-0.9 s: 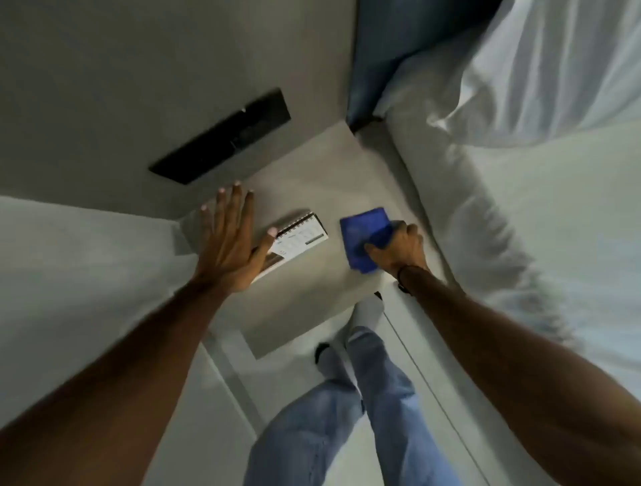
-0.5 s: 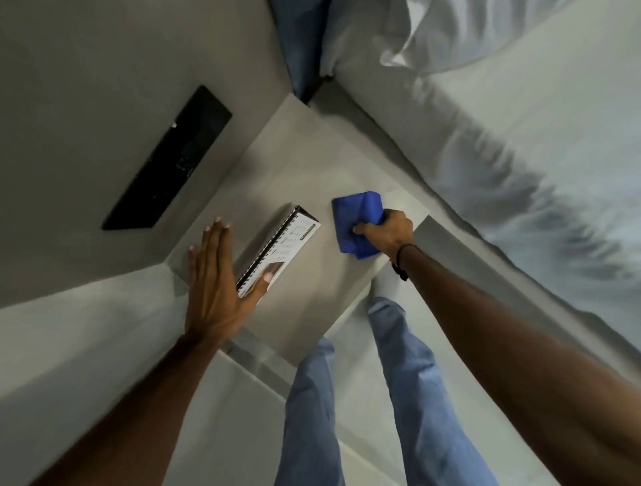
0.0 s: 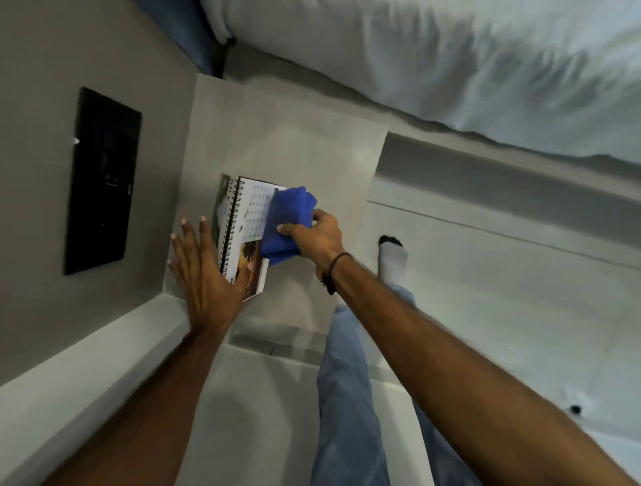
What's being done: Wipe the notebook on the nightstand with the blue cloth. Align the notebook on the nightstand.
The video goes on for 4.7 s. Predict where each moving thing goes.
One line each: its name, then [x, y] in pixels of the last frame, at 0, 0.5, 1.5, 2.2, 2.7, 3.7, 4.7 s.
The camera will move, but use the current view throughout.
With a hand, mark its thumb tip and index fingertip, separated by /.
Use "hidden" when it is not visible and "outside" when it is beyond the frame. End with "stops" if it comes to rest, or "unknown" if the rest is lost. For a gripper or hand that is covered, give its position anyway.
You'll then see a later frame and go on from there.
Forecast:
blue cloth: [287, 222] [272, 202] [262, 202] [260, 189] [269, 210] [304, 148] [293, 158]
white spiral-bound calendar notebook: [251, 236] [247, 242] [243, 239] [244, 239] [248, 239] [253, 233] [265, 264]
left hand: [250, 258]/[199, 222] [247, 266]/[213, 226] [247, 264]/[204, 223] [253, 266]/[213, 217] [250, 266]/[218, 220] [257, 272]/[221, 218] [209, 318]/[239, 307]
right hand: [279, 228]/[296, 221] [255, 209]/[272, 209] [248, 211]/[267, 208] [243, 193]/[267, 195] [252, 216]/[271, 215] [313, 160]/[311, 145] [232, 196]/[272, 212]

